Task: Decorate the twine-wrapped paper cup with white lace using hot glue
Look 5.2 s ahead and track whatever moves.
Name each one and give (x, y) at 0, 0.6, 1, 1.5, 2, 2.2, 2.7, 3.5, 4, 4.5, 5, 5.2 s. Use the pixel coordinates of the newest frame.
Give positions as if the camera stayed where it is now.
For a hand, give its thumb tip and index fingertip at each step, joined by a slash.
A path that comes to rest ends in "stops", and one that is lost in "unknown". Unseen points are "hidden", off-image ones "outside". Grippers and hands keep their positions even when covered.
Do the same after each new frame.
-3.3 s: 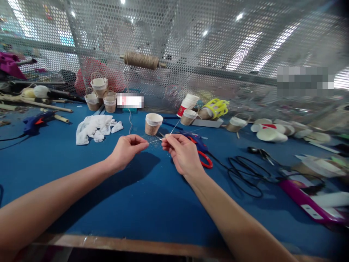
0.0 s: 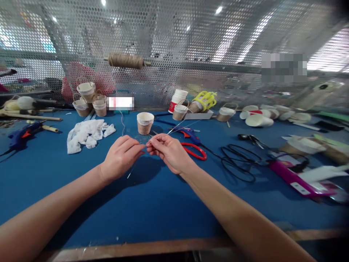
left hand: (144, 150)/(145, 150) (143, 148)/(145, 150) (146, 145)/(143, 149) (142, 149)/(145, 144) (146, 143)/(143, 151) (143, 144)/(142, 150) (142, 150)/(145, 151) (143, 149)/(140, 151) (140, 148)/(143, 148) (143, 145)/(141, 145) (143, 145)/(137, 146) (142, 146)/(136, 147)
right hand: (149, 139)/(152, 141) (149, 139)/(152, 139) (153, 137)/(153, 137) (154, 135)/(156, 135) (154, 136)/(154, 136) (150, 137)/(152, 138) (145, 143)/(151, 149) (145, 146)/(148, 148) (149, 140)/(152, 144) stops

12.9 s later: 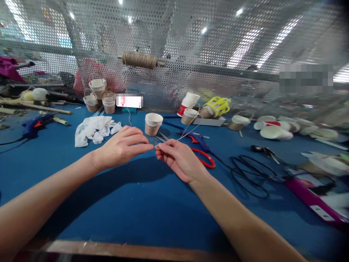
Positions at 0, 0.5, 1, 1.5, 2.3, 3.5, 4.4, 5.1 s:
left hand: (145, 148)/(151, 148) (149, 148)/(148, 150) (146, 149)/(148, 148) (149, 148)/(145, 153) (151, 146)/(145, 154) (142, 145)/(150, 147) stops
right hand: (157, 143)/(163, 145) (156, 144)/(164, 145) (158, 142)/(165, 144) (157, 143)/(164, 145) (159, 141)/(165, 144) (160, 141)/(169, 142) (163, 139)/(170, 141) (163, 138)/(169, 141)

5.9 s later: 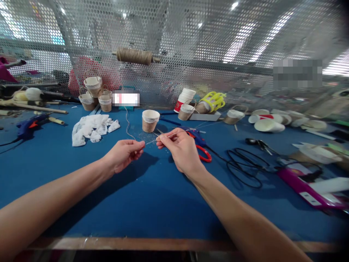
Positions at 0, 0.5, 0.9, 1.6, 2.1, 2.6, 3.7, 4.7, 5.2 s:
left hand: (147, 141)/(140, 152) (138, 143)/(143, 146) (146, 143)/(140, 151) (140, 146)/(142, 145) (147, 149)/(141, 152) (142, 148)/(143, 150) (139, 145)/(144, 146) (145, 150)/(139, 153) (147, 158)/(138, 159)

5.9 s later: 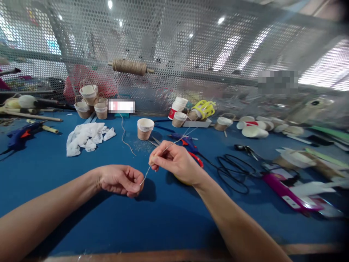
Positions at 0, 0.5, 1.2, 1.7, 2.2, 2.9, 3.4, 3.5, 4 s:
thin silver wire strands: (157, 155) (143, 153) (133, 157) (130, 151) (129, 147) (126, 146) stops
left hand: (144, 191)/(134, 190) (144, 160)/(147, 157) (138, 145)/(137, 148) (133, 139)/(131, 142) (133, 140)/(132, 143) (129, 135)/(129, 139) (126, 130)/(126, 134) (130, 135)/(129, 139) (139, 155)/(136, 153)
right hand: (151, 158)/(158, 158) (135, 187)/(139, 187) (135, 180)/(137, 183) (136, 175)/(137, 176) (134, 171)/(134, 170) (134, 171)/(136, 173) (135, 171)/(135, 172) (136, 171)/(135, 173) (140, 161)/(139, 171)

